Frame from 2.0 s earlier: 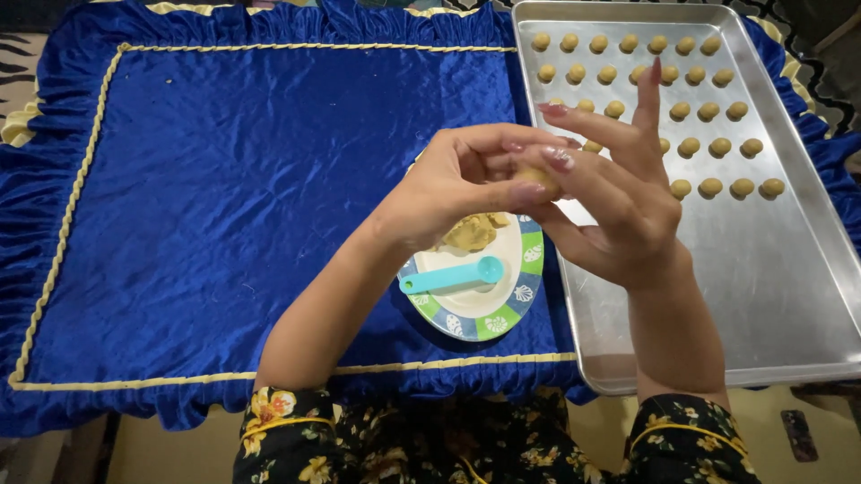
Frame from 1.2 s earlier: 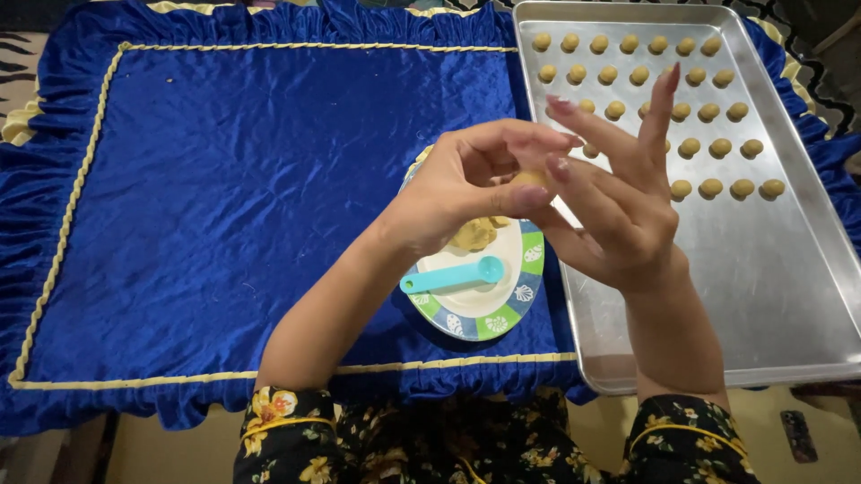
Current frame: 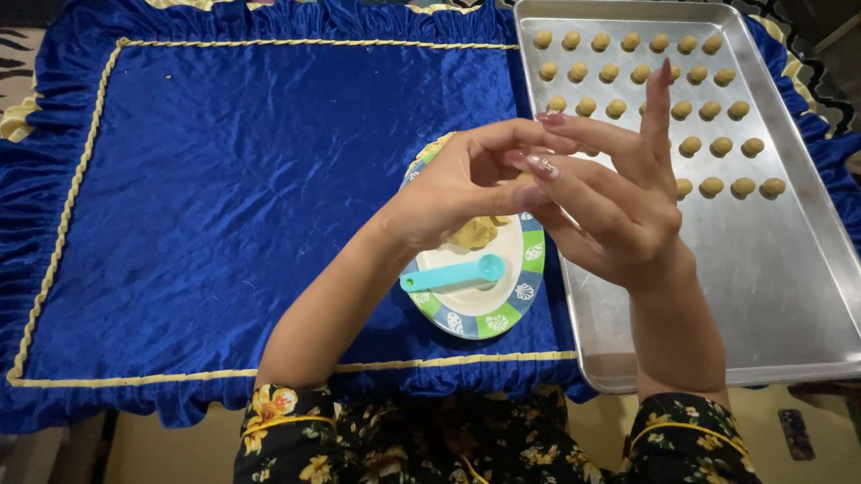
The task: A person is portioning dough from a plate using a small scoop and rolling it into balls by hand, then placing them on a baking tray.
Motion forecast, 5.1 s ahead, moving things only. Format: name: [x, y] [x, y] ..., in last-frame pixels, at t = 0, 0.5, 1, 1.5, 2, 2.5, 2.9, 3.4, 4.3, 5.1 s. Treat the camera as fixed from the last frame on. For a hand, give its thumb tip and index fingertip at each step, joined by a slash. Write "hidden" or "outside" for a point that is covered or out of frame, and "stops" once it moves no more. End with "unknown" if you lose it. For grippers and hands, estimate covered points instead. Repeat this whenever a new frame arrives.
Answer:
yellow dough ball: [530, 184] [523, 180] [540, 179] [544, 163] [549, 156] [726, 91] outside [850, 197] hidden outside
left hand: [543, 197]/[567, 150] [539, 198]/[560, 138] [541, 169]/[567, 131] [536, 143]/[565, 109] [541, 151]/[562, 97] [550, 152]/[580, 108] [572, 219]/[603, 159] [556, 219]/[587, 175] [535, 215]/[563, 180] [537, 219]/[565, 188]
right hand: [513, 169]/[531, 170] [517, 170]/[532, 174] [513, 185]/[555, 148] [522, 163]/[557, 139] [521, 161]/[557, 126] [635, 113]/[704, 79] [850, 162]/outside [803, 220]/[827, 202] [784, 179]/[773, 147] [655, 188]/[645, 167]

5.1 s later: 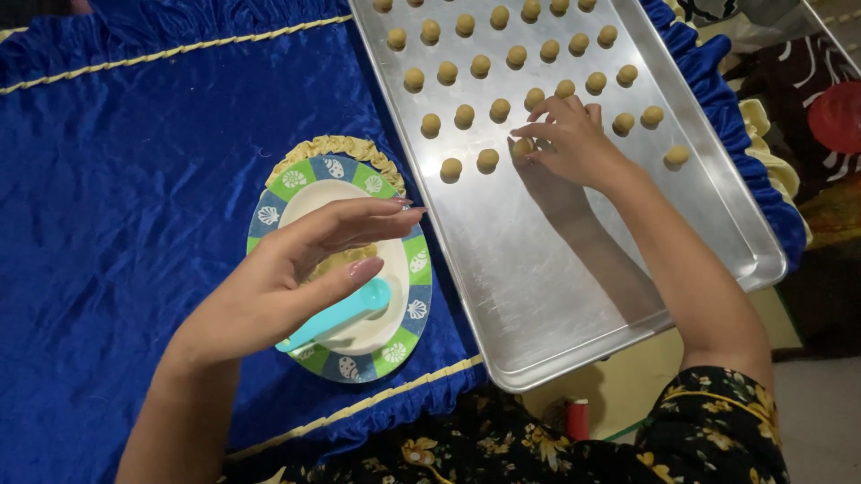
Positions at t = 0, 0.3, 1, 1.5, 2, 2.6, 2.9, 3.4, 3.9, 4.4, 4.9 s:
left hand: [373, 267]/[401, 217] [373, 270]/[401, 218] [373, 273]/[401, 219] [375, 277]/[405, 222] [378, 276]/[406, 227] [380, 276]/[408, 227] [385, 278]/[414, 230] [390, 280]/[417, 229] [389, 279]/[417, 231] [384, 285]/[416, 234] [304, 332]/[333, 264]
right hand: [531, 156]/[516, 137] [502, 170]/[485, 154] [482, 176]/[458, 151] [673, 121]/[675, 103] [571, 157]/[571, 132] [610, 131]/[617, 101] [680, 146]/[702, 123] [677, 152]/[693, 139] [676, 156]/[695, 140] [696, 136]/[706, 123] [703, 104]/[725, 107]

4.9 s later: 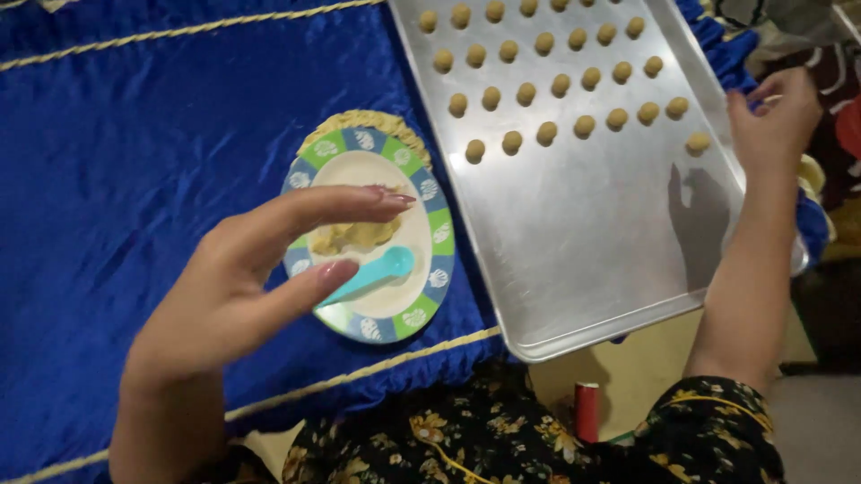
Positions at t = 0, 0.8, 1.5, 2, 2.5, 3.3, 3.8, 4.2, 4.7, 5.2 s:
turquoise measuring scoop: [366, 276] [335, 267] [265, 200] [286, 213] [329, 215] [283, 208] [259, 200] [263, 209] [272, 212] [276, 214]
large lump of yellow dough: [358, 233] [358, 233] [341, 226] [370, 220] [371, 211] [361, 223] [349, 221] stops
small piece of yellow dough: hidden hidden hidden hidden hidden hidden hidden [374, 264] [393, 202] [390, 185]
left hand: [346, 272]/[376, 208] [325, 286]/[304, 276] [268, 209]/[273, 228] [292, 221]/[298, 239] [330, 222]/[328, 241] [286, 209]/[294, 229] [266, 208]/[280, 229] [267, 212]/[280, 232] [278, 215]/[287, 234] [281, 217]/[292, 236]
right hand: [734, 93]/[757, 96] [344, 232]/[320, 203] [319, 263]/[318, 256] [405, 201]/[395, 192] [400, 196]/[380, 177] [385, 220]/[376, 188] [326, 258]/[319, 246] [371, 260]/[360, 255] [387, 210]/[375, 197] [383, 199]/[367, 182]

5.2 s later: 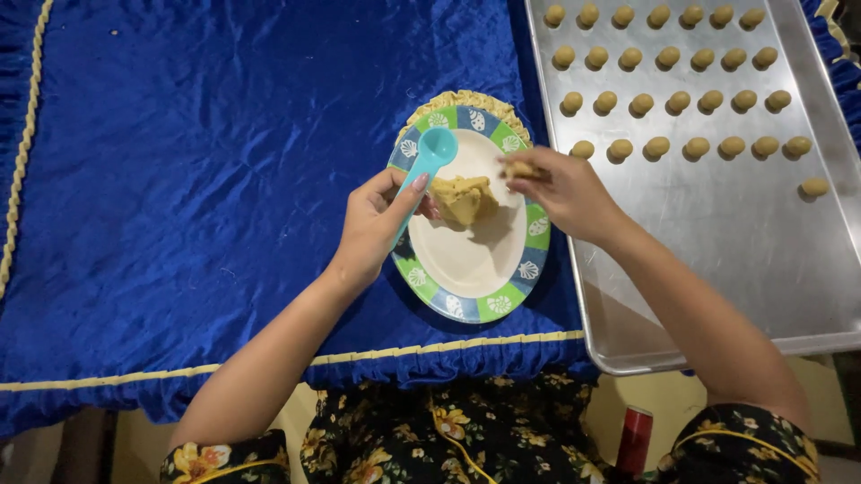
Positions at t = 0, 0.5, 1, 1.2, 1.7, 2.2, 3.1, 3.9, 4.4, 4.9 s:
small piece of yellow dough: [522, 169] [516, 161] [510, 153] [521, 163] [525, 170] [521, 168] [535, 171] [534, 162] [534, 156] [523, 166]
right hand: [512, 182]/[500, 163] [474, 192]/[451, 177] [495, 156]/[485, 144] [507, 165]/[496, 163] [503, 189]/[498, 164] [514, 169]/[495, 173] [505, 188]/[505, 167] [521, 166]/[502, 160] [521, 156]/[517, 137] [509, 173]/[497, 135]

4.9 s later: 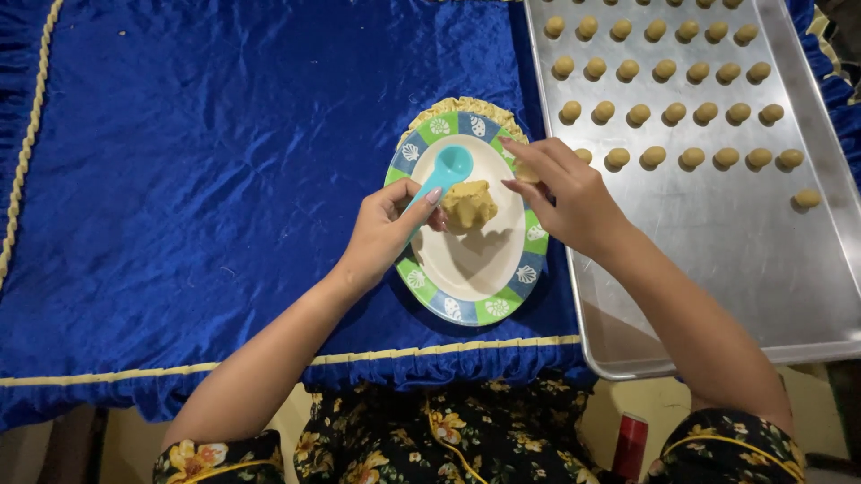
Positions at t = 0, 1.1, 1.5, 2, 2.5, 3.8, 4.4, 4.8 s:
turquoise measuring scoop: [435, 187] [454, 226] [464, 240] [470, 237] [469, 235] [459, 228] [459, 223] [460, 233]
small piece of yellow dough: [526, 172] [486, 204] [497, 216] [503, 215] [500, 220] [491, 207] [493, 211] [525, 170]
left hand: [442, 194]/[441, 209] [462, 232]/[458, 242] [469, 249]/[466, 258] [471, 247]/[471, 254] [471, 246]/[469, 255] [460, 234]/[466, 243] [459, 231]/[467, 234] [460, 247]/[446, 241]
right hand: [512, 179]/[501, 142] [492, 209]/[471, 175] [487, 220]/[475, 210] [491, 226]/[478, 212] [496, 216]/[480, 209] [492, 225]/[480, 195] [486, 218]/[485, 202] [530, 164]/[512, 155]

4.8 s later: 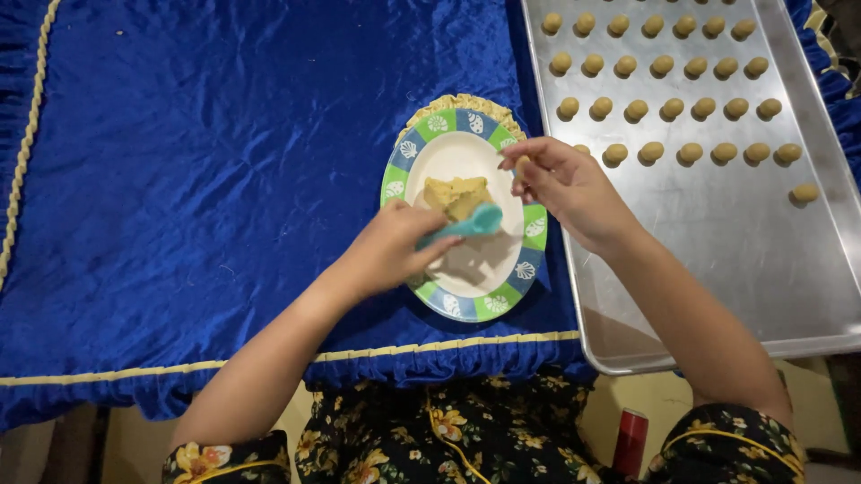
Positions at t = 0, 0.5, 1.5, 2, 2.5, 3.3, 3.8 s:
turquoise measuring scoop: [457, 230] [456, 252] [479, 263] hidden hidden hidden hidden
small piece of yellow dough: [522, 167] [514, 182] [493, 164] hidden hidden hidden hidden
left hand: [457, 244]/[444, 238] [458, 263]/[448, 249] [461, 80]/outside [506, 106]/[509, 57] [561, 153]/[571, 90] [566, 155]/[554, 82] [524, 114]/[570, 83]
right hand: [527, 161]/[509, 151] [511, 201]/[495, 167] [468, 202]/[444, 121] [488, 253]/[487, 121] [512, 319]/[482, 201] [514, 265]/[494, 151] [514, 199]/[529, 74]

